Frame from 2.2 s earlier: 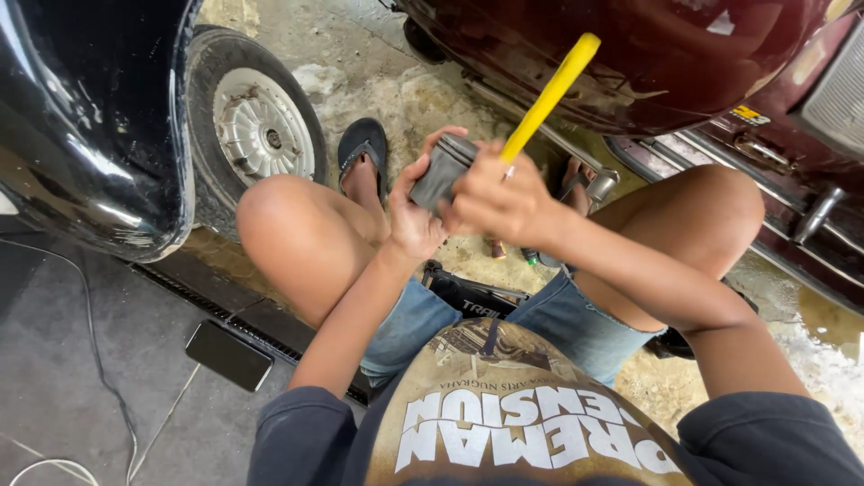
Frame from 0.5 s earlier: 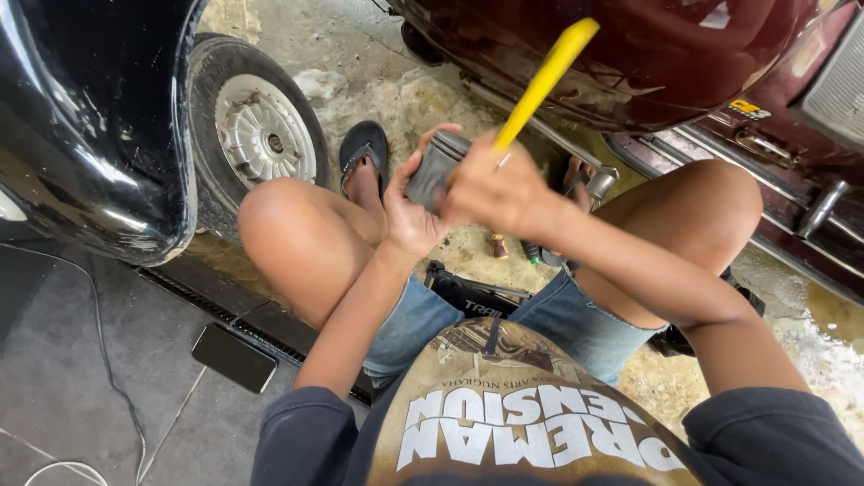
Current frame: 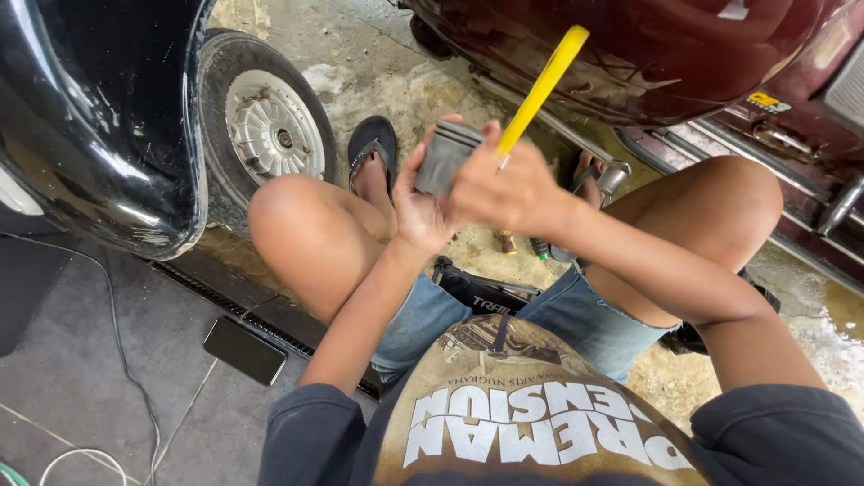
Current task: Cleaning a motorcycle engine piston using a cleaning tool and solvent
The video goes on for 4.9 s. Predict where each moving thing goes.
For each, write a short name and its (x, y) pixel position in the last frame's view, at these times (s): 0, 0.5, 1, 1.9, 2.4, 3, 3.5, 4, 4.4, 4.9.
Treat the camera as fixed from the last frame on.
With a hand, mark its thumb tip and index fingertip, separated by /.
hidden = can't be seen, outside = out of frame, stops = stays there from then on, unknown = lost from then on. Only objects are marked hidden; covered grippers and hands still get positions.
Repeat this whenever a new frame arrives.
silver metal engine piston: (447, 159) (426, 166) (443, 186) (428, 180) (477, 274) (445, 334) (363, 291) (365, 270) (384, 237) (375, 258)
yellow-handled wire brush: (521, 121) (556, 105) (590, 105) (590, 163) (595, 269) (561, 259) (440, 229) (432, 227) (519, 157) (469, 216)
left hand: (422, 149)/(455, 118) (404, 147)/(452, 132) (406, 144)/(468, 121) (412, 191)/(421, 134) (459, 272)/(474, 224) (438, 325)/(453, 285) (350, 286)/(368, 248) (348, 260)/(364, 224) (367, 236)/(396, 182) (354, 227)/(385, 204)
right hand: (447, 173)/(463, 180) (434, 214)/(442, 143) (467, 195)/(465, 128) (486, 205)/(489, 156) (509, 306)/(528, 274) (489, 291)/(528, 281) (385, 269)/(393, 287) (373, 283)/(383, 302) (443, 222)/(463, 238) (406, 258)/(419, 266)

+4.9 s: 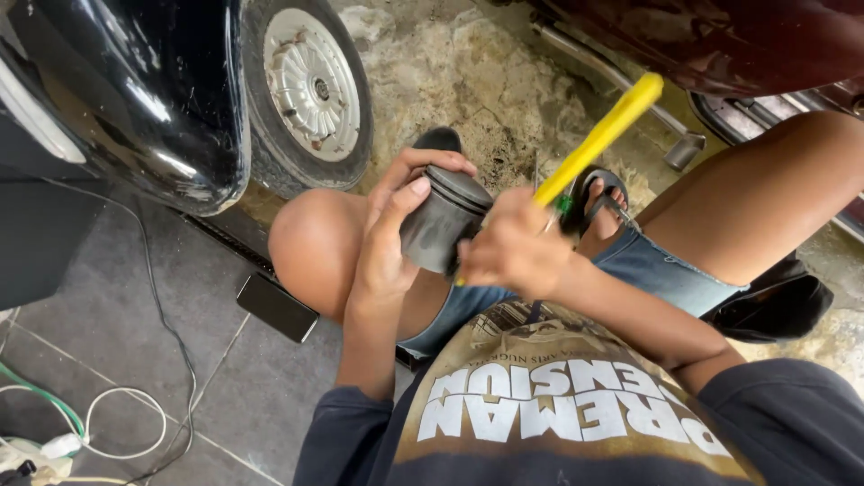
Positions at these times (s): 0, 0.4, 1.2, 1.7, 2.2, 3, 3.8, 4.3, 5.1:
silver metal engine piston: (444, 221) (447, 195) (460, 204) (462, 202) (479, 202) (470, 205) (474, 188) (469, 185) (462, 181)
yellow-handled wire brush: (559, 181) (557, 153) (557, 180) (598, 131) (575, 189) (600, 152) (619, 118) (576, 163) (560, 138)
left hand: (426, 185)/(458, 160) (433, 167)/(453, 145) (448, 171)/(472, 153) (455, 173)/(481, 160) (485, 170)/(509, 163) (469, 168)/(490, 161) (466, 162)/(484, 149) (455, 152)/(478, 147) (422, 134)/(472, 139)
right hand: (481, 224)/(492, 234) (515, 144)/(522, 163) (470, 221)/(480, 241) (486, 201)/(490, 227) (483, 228)/(482, 250) (511, 179)/(521, 195) (531, 154)/(533, 171) (486, 199)/(492, 206) (492, 172)/(496, 188)

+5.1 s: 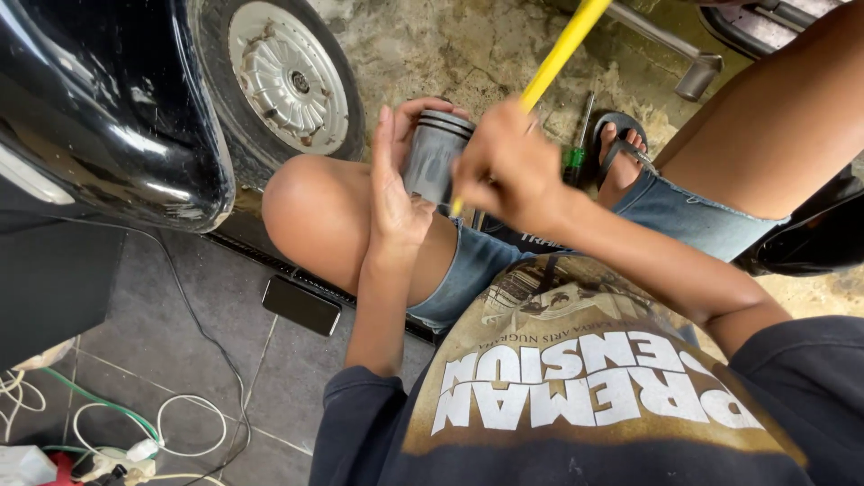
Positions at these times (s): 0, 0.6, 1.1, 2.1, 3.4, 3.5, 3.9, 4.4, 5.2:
yellow-handled wire brush: (533, 92) (541, 93) (560, 56) (537, 127) (566, 59) (567, 59) (563, 68) (559, 76) (553, 87)
left hand: (385, 115)/(442, 111) (384, 117)/(444, 110) (390, 112)/(443, 108) (398, 119)/(436, 106) (403, 136)/(449, 104) (405, 136)/(452, 104) (401, 137)/(451, 106) (397, 145)/(455, 108) (382, 140)/(450, 109)
right hand: (466, 143)/(473, 160) (463, 146)/(473, 170) (476, 118)/(486, 131) (453, 177)/(481, 172) (506, 97)/(522, 110) (508, 99)/(526, 111) (502, 109)/(519, 124) (502, 115)/(516, 130) (497, 128)/(510, 143)

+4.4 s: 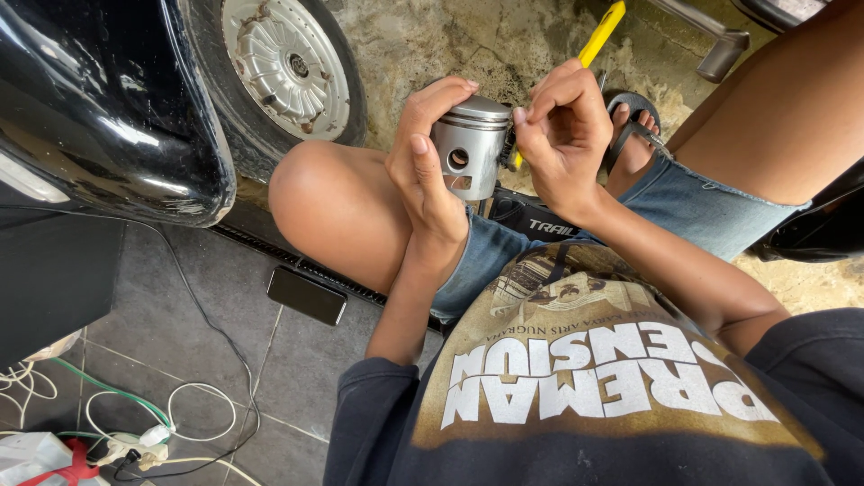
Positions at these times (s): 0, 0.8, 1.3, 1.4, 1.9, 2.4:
yellow-handled wire brush: (585, 59) (578, 72) (603, 61) (611, 75) (611, 44) (580, 113)
left hand: (412, 141)/(473, 98) (396, 135)/(467, 98) (381, 111)/(461, 97) (383, 113)/(463, 103) (379, 115)/(455, 103) (391, 120)/(477, 109)
right hand: (521, 103)/(536, 119) (515, 117)/(530, 133) (536, 93)/(559, 96) (521, 124)/(537, 139) (517, 108)/(513, 137) (482, 170)/(476, 194)

